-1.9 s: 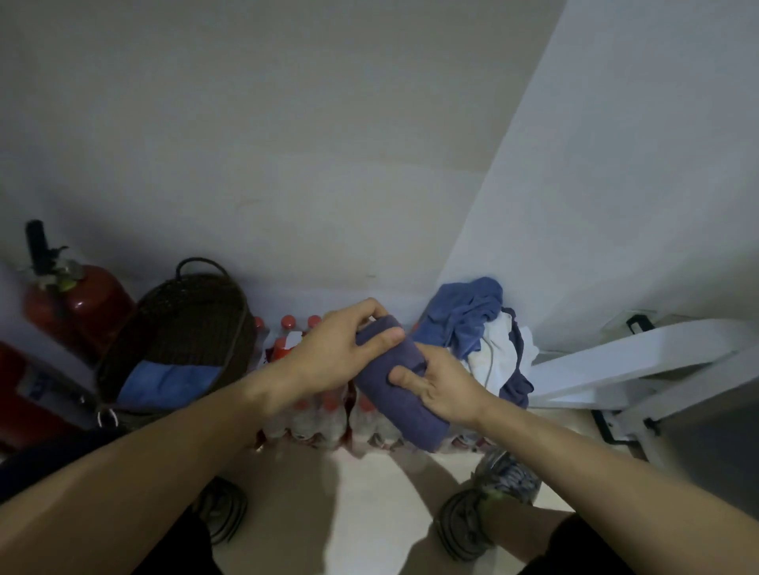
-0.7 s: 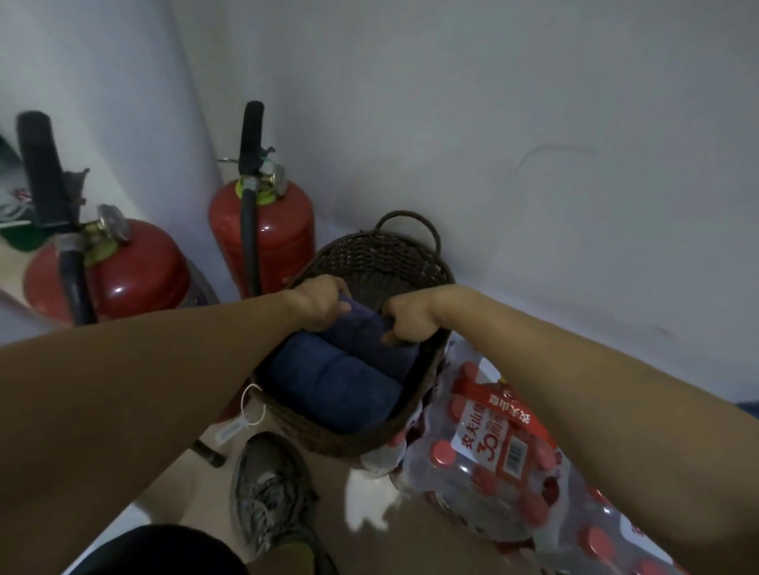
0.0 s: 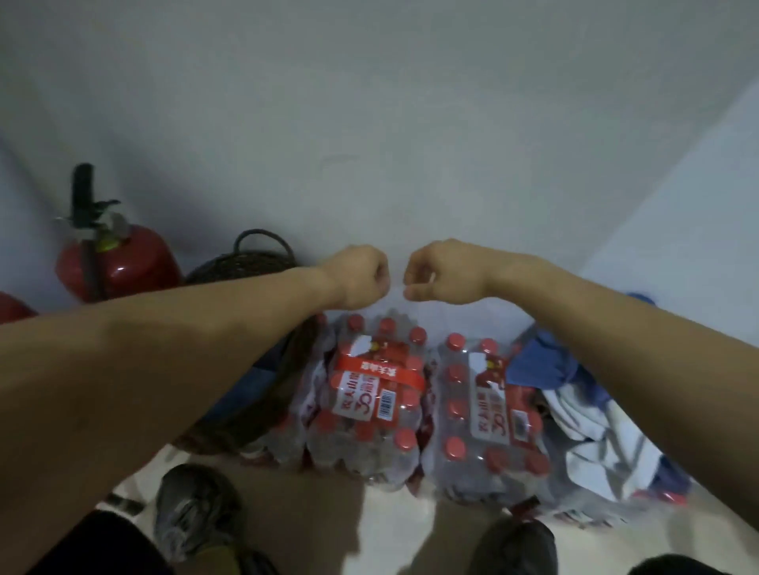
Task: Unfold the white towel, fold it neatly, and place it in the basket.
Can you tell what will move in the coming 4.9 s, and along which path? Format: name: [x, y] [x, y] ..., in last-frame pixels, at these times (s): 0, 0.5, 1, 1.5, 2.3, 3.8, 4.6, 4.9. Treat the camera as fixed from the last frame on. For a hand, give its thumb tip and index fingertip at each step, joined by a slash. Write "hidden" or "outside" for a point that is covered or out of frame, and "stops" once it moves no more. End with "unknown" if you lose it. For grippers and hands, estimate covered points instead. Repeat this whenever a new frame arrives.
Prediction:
white towel: [602, 441] [652, 439] [747, 409] outside [611, 397] [454, 390] [468, 369] [528, 372]
left hand: [383, 279]/[382, 285] [637, 389]/[624, 341] [632, 328]/[623, 320] [681, 293]/[682, 301] [498, 257]/[485, 264] [459, 322]/[436, 310] [397, 260]/[382, 270] [515, 291]/[469, 260]
right hand: [403, 294]/[408, 286] [641, 408]/[660, 367] [712, 351]/[718, 353] outside [560, 288]/[560, 298] [451, 304]/[444, 305] [562, 354]/[543, 349] [537, 288]/[515, 283]

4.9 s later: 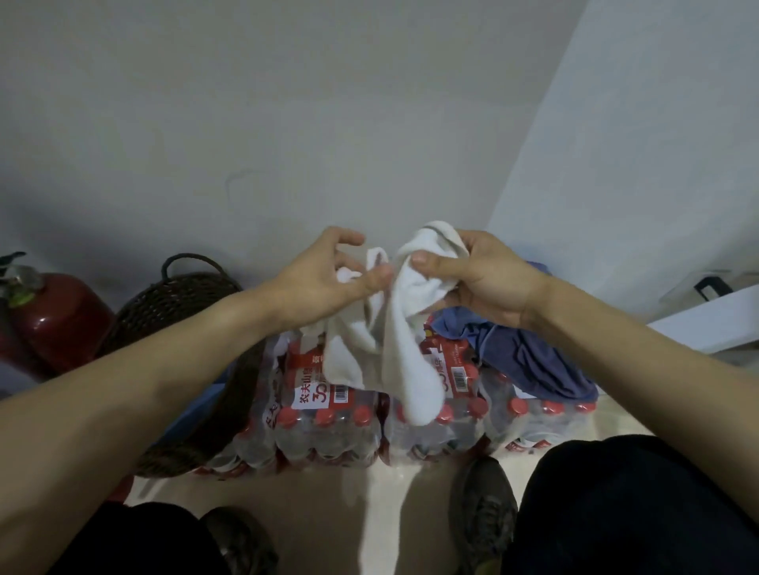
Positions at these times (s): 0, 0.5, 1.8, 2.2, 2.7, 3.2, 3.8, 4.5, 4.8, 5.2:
white towel: [389, 326] [357, 327] [371, 353] [384, 364] [387, 397] [376, 388] [374, 386] [377, 380] stops
left hand: [396, 266]/[369, 246] [376, 253]/[384, 277] [352, 360]/[356, 338] [345, 318]/[358, 326] [334, 372]/[321, 363] [318, 337]/[306, 336] [299, 309]/[296, 321] [332, 408]/[306, 433] [332, 406]/[310, 409] [316, 379]/[309, 396]
right hand: [416, 260]/[406, 259] [374, 267]/[390, 231] [390, 319]/[382, 301] [419, 353]/[412, 348] [432, 400]/[416, 393] [397, 332]/[403, 342] [436, 314]/[435, 307] [432, 395]/[465, 401] [435, 389]/[451, 385] [449, 365]/[450, 368]

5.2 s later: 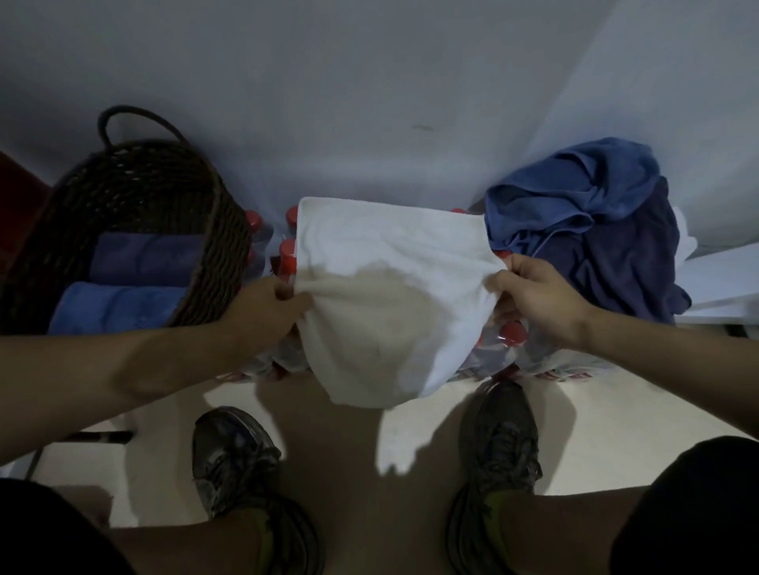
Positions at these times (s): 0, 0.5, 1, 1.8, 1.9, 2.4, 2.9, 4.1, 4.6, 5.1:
white towel: [391, 296] [384, 304] [390, 290] [382, 292] [382, 291] [403, 276] [398, 274] [397, 267] [406, 313] [357, 340]
left hand: [310, 289]/[301, 309] [294, 282]/[272, 287] [318, 252]/[297, 211] [298, 334]/[278, 328] [303, 329]/[281, 334] [324, 253]/[302, 238] [317, 229]/[320, 236] [368, 289]/[358, 279] [386, 322]/[393, 262] [347, 181]/[313, 223]
right hand: [484, 282]/[485, 286] [479, 304]/[499, 322] [489, 244]/[512, 258] [445, 327]/[449, 328] [451, 317]/[456, 319] [473, 245]/[479, 234] [437, 327]/[446, 320] [447, 319]/[447, 309] [399, 391]/[405, 323] [361, 229]/[380, 245]

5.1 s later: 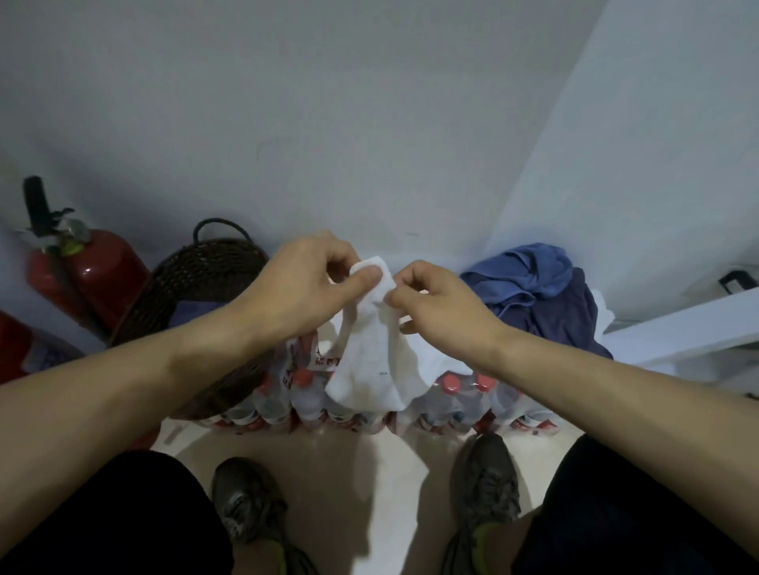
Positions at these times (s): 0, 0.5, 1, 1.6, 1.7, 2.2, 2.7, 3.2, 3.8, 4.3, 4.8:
white towel: [379, 350] [383, 342] [380, 344] [377, 351] [378, 341] [388, 322] [410, 351] [400, 349] [395, 348] stops
left hand: [378, 268]/[360, 288] [365, 245]/[360, 235] [364, 259]/[357, 266] [381, 239]/[373, 254] [374, 230]/[367, 245] [338, 206]/[332, 227] [332, 294]/[324, 312] [312, 278]/[311, 288] [326, 274]/[325, 276] [332, 286]/[330, 282] [331, 275]/[327, 283]
right hand: [382, 291]/[391, 300] [369, 279]/[373, 285] [374, 285]/[368, 291] [366, 282]/[380, 281] [381, 281]/[383, 279] [468, 334]/[460, 337] [535, 321]/[497, 328] [481, 310]/[473, 320] [465, 295]/[462, 301] [446, 296]/[450, 290] [448, 288]/[449, 286]

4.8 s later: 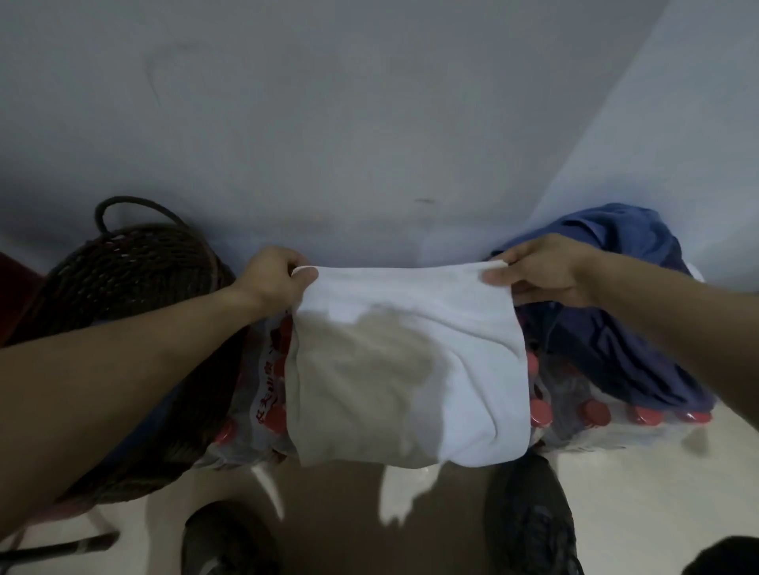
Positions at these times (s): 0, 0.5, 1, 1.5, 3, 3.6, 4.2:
white towel: [407, 364] [410, 362] [409, 361] [407, 364] [398, 382] [405, 366] [405, 365]
left hand: [312, 267]/[306, 279] [311, 269]/[311, 272] [334, 258]/[328, 258] [317, 253]/[310, 282] [292, 500]/[275, 512] [334, 334]/[324, 280] [327, 335]/[323, 274]
right hand: [482, 279]/[482, 274] [483, 268]/[493, 266] [455, 259]/[453, 235] [319, 268]/[332, 273] [303, 276]/[316, 271] [477, 279]/[483, 273] [483, 268]/[487, 278]

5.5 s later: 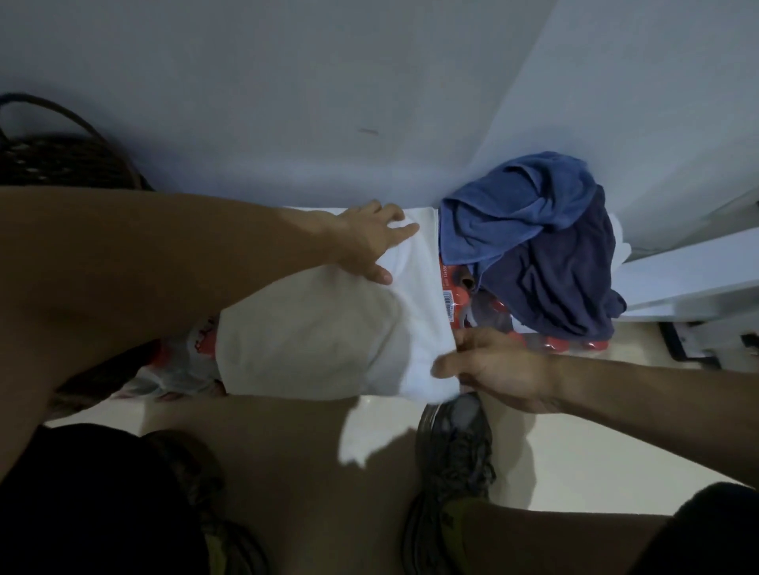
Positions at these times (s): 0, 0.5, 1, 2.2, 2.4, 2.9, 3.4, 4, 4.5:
white towel: [350, 311] [346, 310] [346, 305] [342, 343] [340, 343] [336, 324] [341, 340] [340, 312] [338, 304]
left hand: [389, 276]/[414, 218] [392, 274]/[409, 214] [283, 422]/[264, 427] [224, 416]/[230, 419] [225, 383]/[229, 384] [211, 366]/[176, 394] [212, 329]/[214, 317] [225, 279]/[220, 277] [223, 269]/[203, 272]
right hand: [432, 374]/[418, 362] [439, 399]/[438, 390] [435, 370]/[441, 375] [453, 422]/[462, 430] [455, 404]/[477, 408] [461, 383]/[467, 372] [468, 337]/[470, 332] [444, 266]/[450, 264] [438, 253]/[448, 257]

